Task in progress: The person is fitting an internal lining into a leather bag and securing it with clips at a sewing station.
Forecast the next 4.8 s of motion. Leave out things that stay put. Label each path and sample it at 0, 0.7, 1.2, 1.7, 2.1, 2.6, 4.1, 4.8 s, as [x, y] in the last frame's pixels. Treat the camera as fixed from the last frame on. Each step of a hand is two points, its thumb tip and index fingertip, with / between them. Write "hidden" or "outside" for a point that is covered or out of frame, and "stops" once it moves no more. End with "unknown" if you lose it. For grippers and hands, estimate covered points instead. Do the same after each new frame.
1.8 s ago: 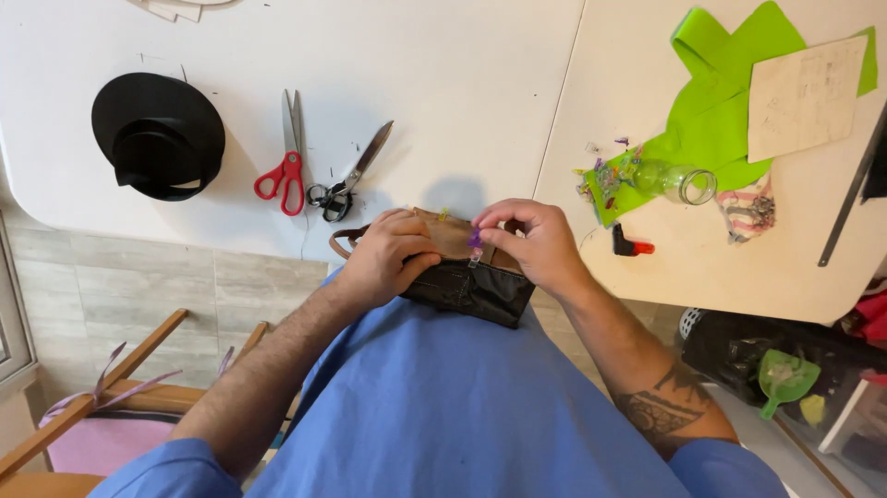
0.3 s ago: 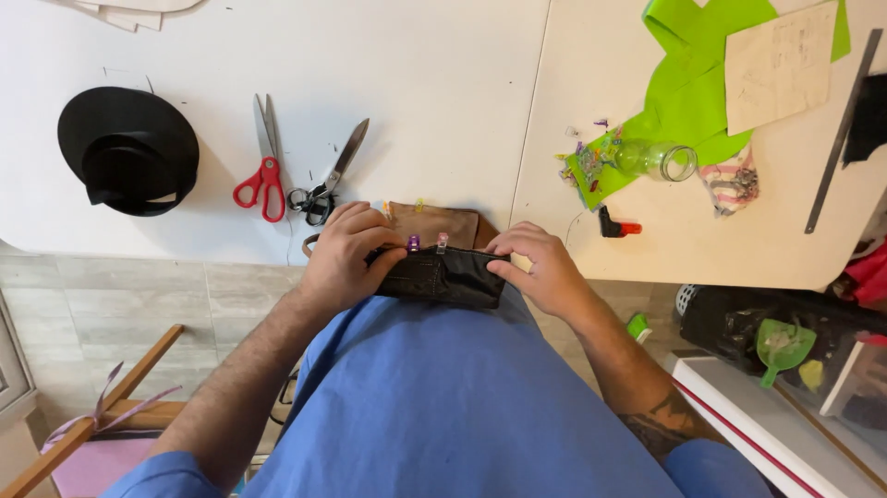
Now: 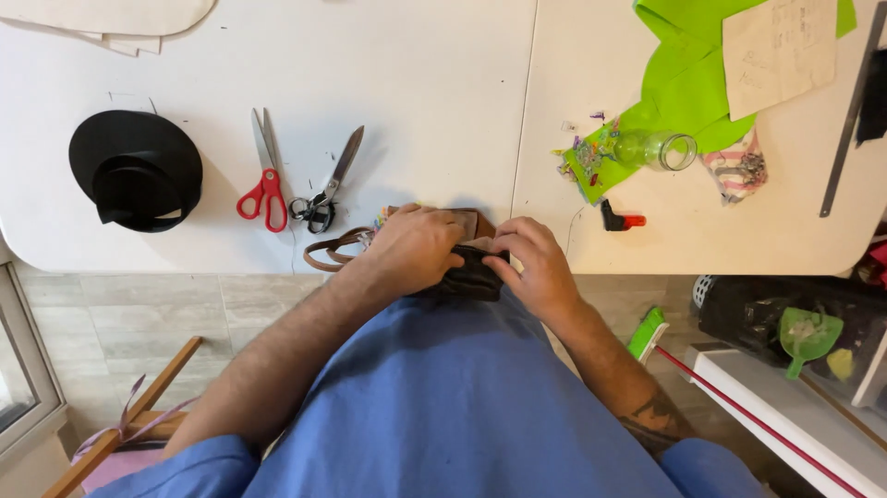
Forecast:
black leather bag with brown lining: [450, 256] [449, 257] [455, 253] [495, 240] [479, 255] [456, 263] [440, 222] [439, 216]
left hand: [466, 265]/[451, 244] [472, 267]/[455, 257] [502, 259]/[467, 258] [493, 282]/[466, 279] [493, 298]/[469, 298] [438, 274]/[442, 267] [458, 241]/[457, 232] [457, 251]/[439, 238]
right hand: [485, 255]/[495, 250] [493, 252]/[507, 254] [498, 246]/[507, 239] [580, 193]/[565, 182] [555, 234]/[532, 233] [535, 240]/[526, 234] [474, 232]/[471, 222] [486, 220]/[488, 209]

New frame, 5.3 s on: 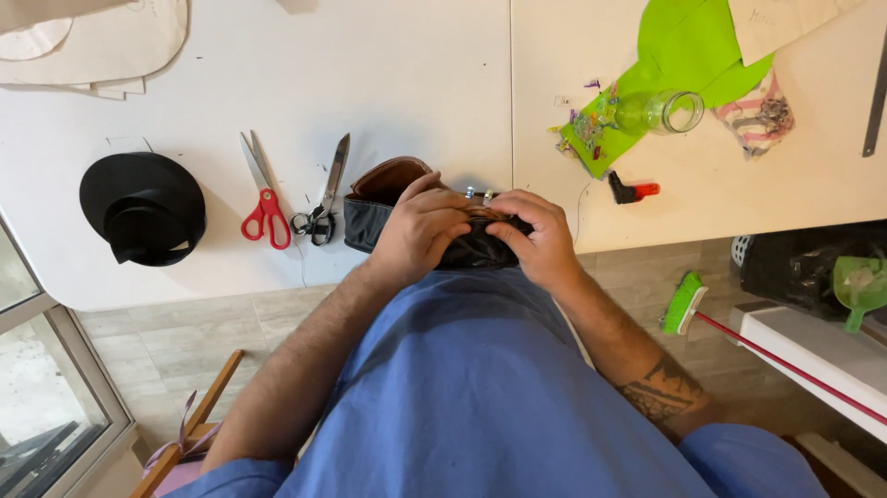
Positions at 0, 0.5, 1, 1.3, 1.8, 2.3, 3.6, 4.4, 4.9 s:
black leather bag with brown lining: [432, 221] [443, 216] [447, 217] [450, 217] [450, 219] [451, 219] [445, 217] [458, 225] [456, 223]
left hand: [474, 226]/[467, 220] [476, 215]/[466, 216] [495, 215]/[489, 213] [495, 214]/[491, 210] [494, 212]/[493, 209] [488, 212]/[487, 210] [498, 220]/[504, 205] [460, 234]/[463, 231] [460, 233]/[460, 233]
right hand: [485, 219]/[487, 205] [510, 215]/[501, 206] [510, 215]/[501, 204] [499, 219]/[505, 191] [508, 215]/[516, 212] [514, 213]/[518, 216] [497, 215]/[499, 206] [593, 154]/[601, 153] [589, 163]/[596, 147]

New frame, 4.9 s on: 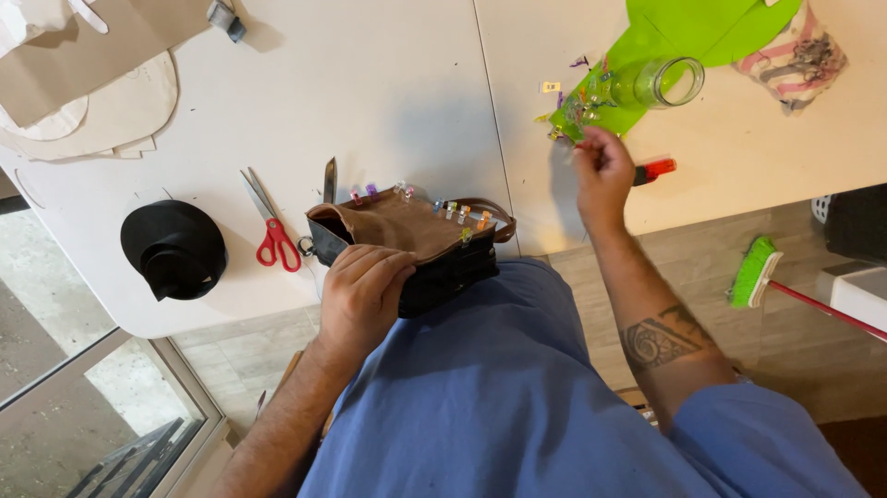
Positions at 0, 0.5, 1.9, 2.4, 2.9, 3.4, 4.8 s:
black leather bag with brown lining: [407, 249] [401, 258] [404, 251] [400, 249] [404, 252] [412, 243] [445, 216]
red sewing clip: [578, 145] [453, 248] [444, 258] hidden hidden hidden hidden
left hand: [412, 259]/[413, 259] [410, 269]/[412, 271] [420, 263]/[420, 259] [425, 264]/[425, 248] [406, 266]/[409, 251] [440, 250]/[435, 241] [490, 202]/[475, 195]
right hand: [578, 150]/[583, 132] [450, 247]/[463, 237] [448, 267]/[445, 253] [438, 262]/[443, 260] [433, 267]/[434, 256] [458, 243]/[451, 235] [518, 191]/[513, 185]

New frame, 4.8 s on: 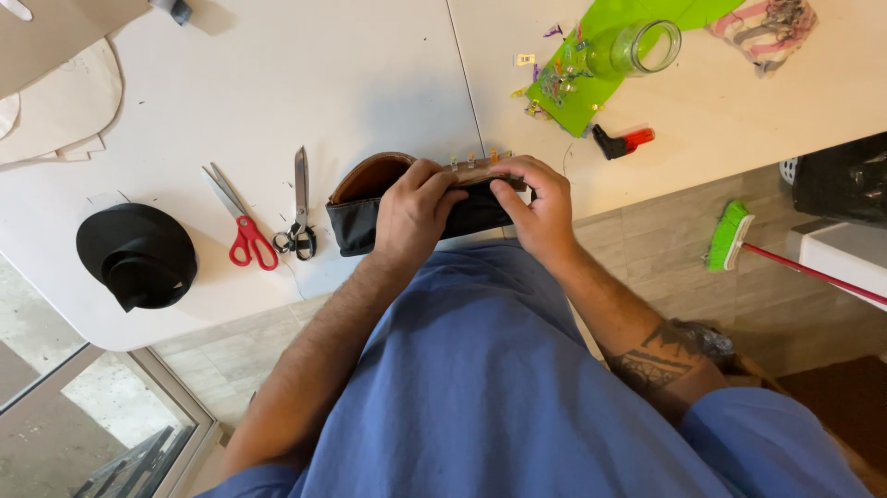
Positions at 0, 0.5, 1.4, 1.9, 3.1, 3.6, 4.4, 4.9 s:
black leather bag with brown lining: [423, 205] [431, 203] [438, 208] [447, 204] [448, 204] [451, 212] [446, 212] [454, 220]
pink and clear sewing clip: hidden hidden hidden [589, 132] [530, 168] [529, 172] [528, 179] [533, 182]
left hand: [468, 188]/[452, 181] [479, 186]/[468, 178] [487, 187]/[483, 187] [491, 186]/[485, 189] [511, 184]/[502, 183] [514, 190]/[502, 195] [370, 213]/[357, 191] [374, 218]/[376, 208]
right hand: [496, 175]/[490, 168] [509, 176]/[503, 171] [594, 120]/[590, 96] [605, 118]/[602, 103] [524, 180]/[527, 187] [523, 192]/[514, 178] [525, 193]/[519, 189] [537, 190]/[532, 186]

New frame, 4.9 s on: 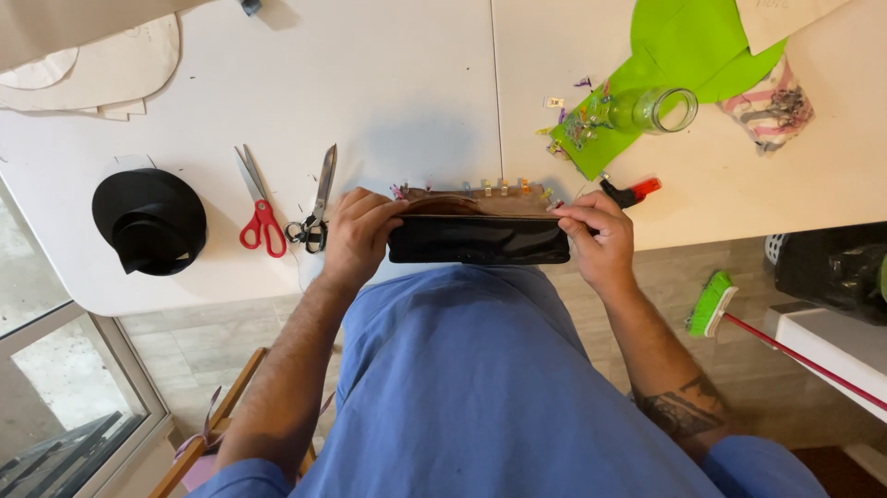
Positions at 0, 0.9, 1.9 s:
left hand: [403, 214]/[406, 205] [524, 222]/[508, 223] [483, 245]/[472, 228]
right hand: [558, 214]/[553, 210] [548, 219]/[542, 212] [539, 240]/[544, 228]

